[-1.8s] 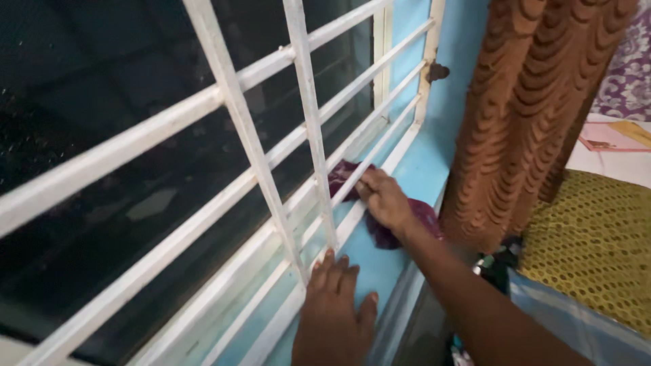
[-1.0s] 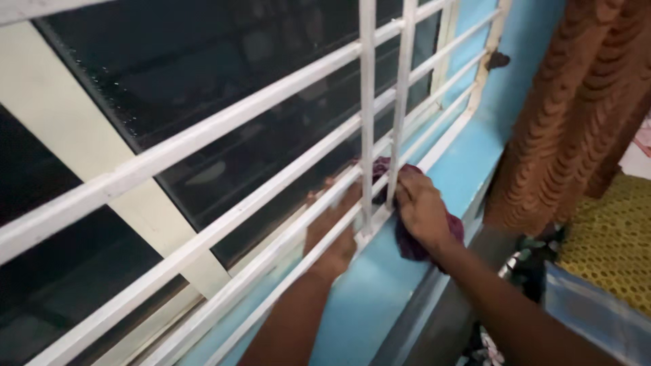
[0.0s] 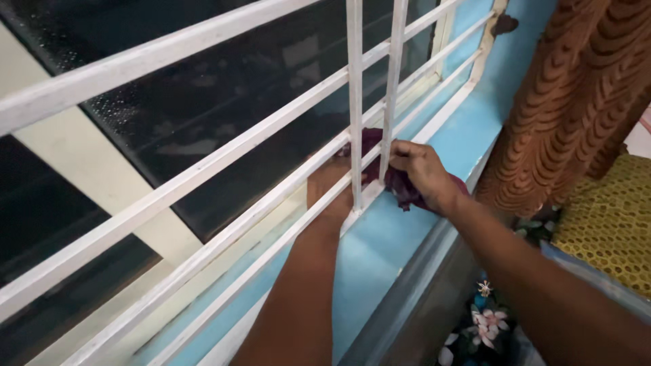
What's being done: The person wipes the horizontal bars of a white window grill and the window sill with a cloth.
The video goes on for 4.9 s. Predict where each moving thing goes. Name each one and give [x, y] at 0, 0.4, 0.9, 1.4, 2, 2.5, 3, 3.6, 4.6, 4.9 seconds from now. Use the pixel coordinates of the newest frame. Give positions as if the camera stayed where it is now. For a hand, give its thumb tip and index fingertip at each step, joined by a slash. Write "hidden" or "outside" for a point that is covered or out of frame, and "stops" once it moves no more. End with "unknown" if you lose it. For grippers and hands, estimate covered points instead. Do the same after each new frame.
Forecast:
maroon patterned cloth: [397, 175] [395, 178] [303, 224] [274, 273] [233, 350] [266, 318] outside outside outside [228, 347]
left hand: [366, 177]/[365, 165] [345, 209]/[335, 191] [282, 286]/[263, 258] [296, 345]/[282, 314] outside outside outside outside outside outside
right hand: [388, 160]/[377, 160] [382, 220]/[395, 185] [358, 257]/[371, 215] [302, 273]/[308, 234] [194, 362]/[214, 314] [250, 309]/[247, 278] outside/[198, 340] outside/[187, 358] [195, 365]/[228, 347] [216, 341]/[243, 324]

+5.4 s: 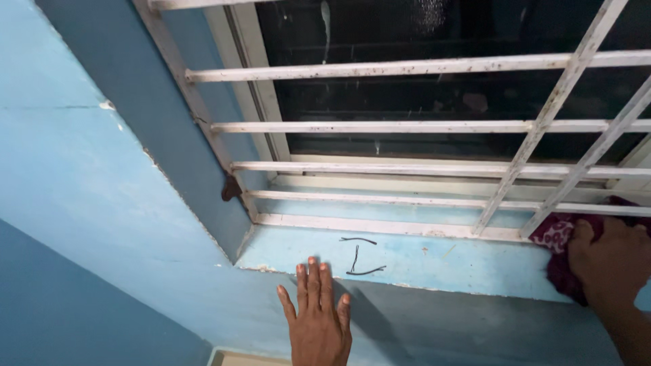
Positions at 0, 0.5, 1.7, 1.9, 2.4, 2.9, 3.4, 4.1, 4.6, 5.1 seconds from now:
maroon patterned cloth: [580, 242] [585, 242] [594, 247] [597, 242] [418, 245] [417, 230] [428, 229] [423, 227] [343, 220] [410, 227]
bunch of black hairpins: [359, 257] [359, 257] [366, 250] [365, 243] [364, 245] [363, 246] [362, 241] hidden hidden hidden
left hand: [344, 293]/[321, 263] [353, 259]/[344, 234] [355, 246]/[355, 242] [353, 247]/[353, 243] [357, 246]/[353, 243] [355, 247]/[352, 243] [367, 245]/[360, 238] [281, 232]/[277, 227] [288, 227]/[293, 216] [274, 239]/[286, 212]
right hand: [587, 232]/[606, 239] [587, 231]/[610, 237] [585, 229]/[610, 231] [587, 228]/[613, 232] [390, 251]/[399, 238] [416, 219]/[419, 215] [434, 217]/[441, 212] [411, 217]/[431, 205] [323, 209]/[338, 205] [398, 213]/[405, 204]

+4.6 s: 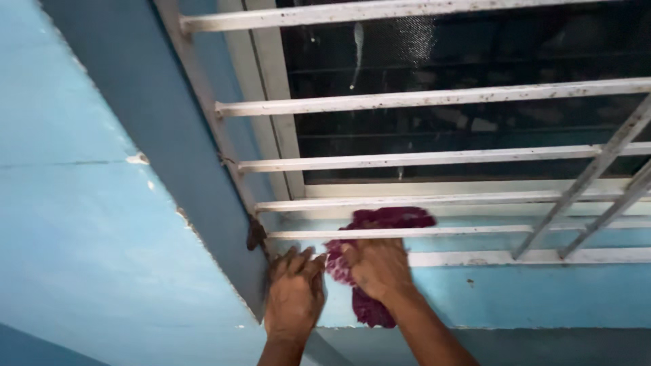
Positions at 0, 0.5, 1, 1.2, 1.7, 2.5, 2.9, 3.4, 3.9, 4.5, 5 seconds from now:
maroon patterned cloth: [374, 254] [447, 255] [348, 250] [333, 245] [370, 251] [351, 282] [434, 274] [478, 281] [451, 281] [497, 280] [637, 287]
left hand: [318, 270]/[322, 257] [302, 284]/[311, 252] [306, 282]/[294, 242] [302, 272]/[282, 237] [302, 272]/[291, 237] [342, 277]/[345, 257] [442, 256]/[442, 251] [471, 253]/[462, 257] [436, 288]/[431, 258] [515, 318]/[493, 273] outside/[645, 266]
right hand: [353, 244]/[365, 237] [433, 242]/[435, 230] [331, 251]/[330, 245] [294, 237]/[283, 235] [358, 240]/[348, 219] [343, 305]/[331, 285] [434, 300]/[422, 275] [496, 339]/[489, 299] [450, 311]/[450, 277] [525, 300]/[503, 276] outside/[648, 271]

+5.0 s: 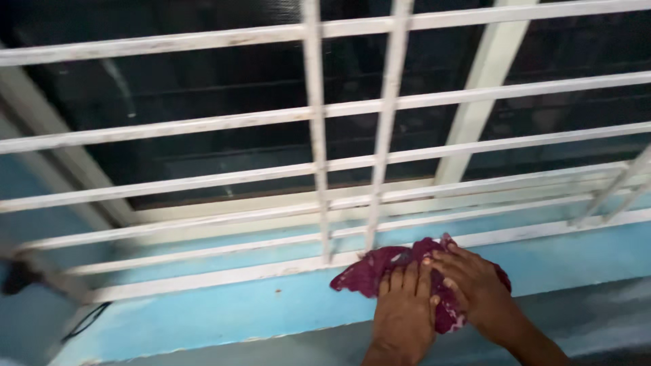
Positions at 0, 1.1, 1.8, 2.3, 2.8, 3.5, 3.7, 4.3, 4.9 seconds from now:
maroon patterned cloth: [419, 277] [509, 240] [514, 243] [416, 261] [326, 269] [211, 179] [210, 188] [216, 169] [215, 63]
left hand: [435, 296]/[420, 258] [507, 251]/[493, 217] [510, 243]/[505, 216] [409, 277]/[398, 254] [302, 299]/[301, 258] [197, 194]/[195, 173] [194, 202]/[192, 174] [205, 148]/[214, 132] [192, 43]/outside
right hand: [447, 280]/[431, 261] [506, 254]/[504, 222] [512, 244]/[517, 219] [415, 278]/[404, 241] [317, 307]/[315, 259] [232, 210]/[196, 156] [224, 208]/[191, 153] [215, 148]/[222, 134] [216, 58]/[204, 6]

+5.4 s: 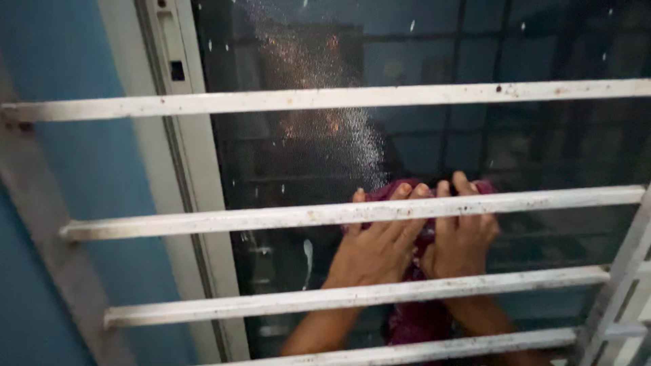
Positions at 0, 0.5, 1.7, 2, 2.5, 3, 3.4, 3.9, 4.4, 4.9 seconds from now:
maroon patterned cloth: [419, 244] [383, 195] [352, 165] [284, 158] [373, 148] [466, 157] [501, 167] [547, 190] [365, 149] [353, 162]
left hand: [414, 247]/[428, 200] [373, 177]/[366, 140] [341, 165]/[327, 124] [266, 161]/[245, 125] [368, 176]/[350, 133] [471, 211]/[455, 153] [446, 203]/[431, 149] [427, 191]/[411, 144] [373, 199]/[384, 158] [337, 174]/[320, 143]
right hand: [423, 229]/[440, 188] [380, 210]/[383, 180] [341, 182]/[347, 147] [288, 198]/[275, 164] [366, 170]/[375, 143] [453, 162]/[491, 143] [467, 163]/[527, 136] [535, 177]/[587, 177] [353, 173]/[368, 144] [341, 199]/[344, 166]

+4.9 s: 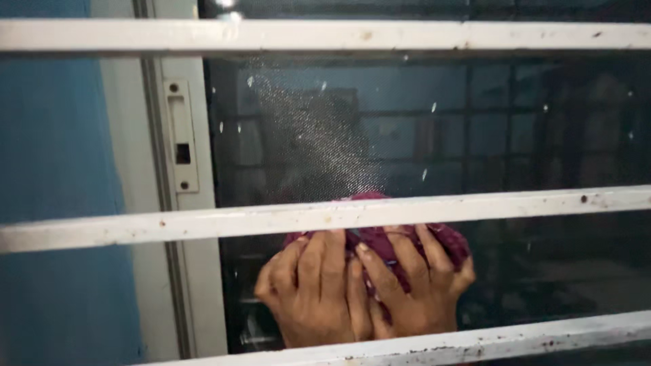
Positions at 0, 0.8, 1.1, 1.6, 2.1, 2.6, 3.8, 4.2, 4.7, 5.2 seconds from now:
maroon patterned cloth: [373, 244] [324, 237] [436, 218] [404, 211] [405, 207] [431, 234] [440, 250] [416, 194] [418, 184] [423, 177]
left hand: [356, 259]/[336, 224] [326, 264]/[302, 223] [437, 289]/[431, 238] [399, 265]/[381, 217] [385, 270]/[365, 212] [428, 269]/[410, 221] [401, 285]/[368, 234] [387, 323]/[399, 331] [412, 289]/[358, 242] [398, 224]/[351, 121]
right hand: [360, 286]/[364, 248] [323, 279]/[323, 243] [399, 249]/[425, 217] [390, 257]/[405, 216] [395, 249]/[412, 206] [416, 302]/[450, 260] [417, 300]/[397, 273] [389, 247]/[375, 222] [373, 250]/[366, 233] [380, 251]/[373, 247]

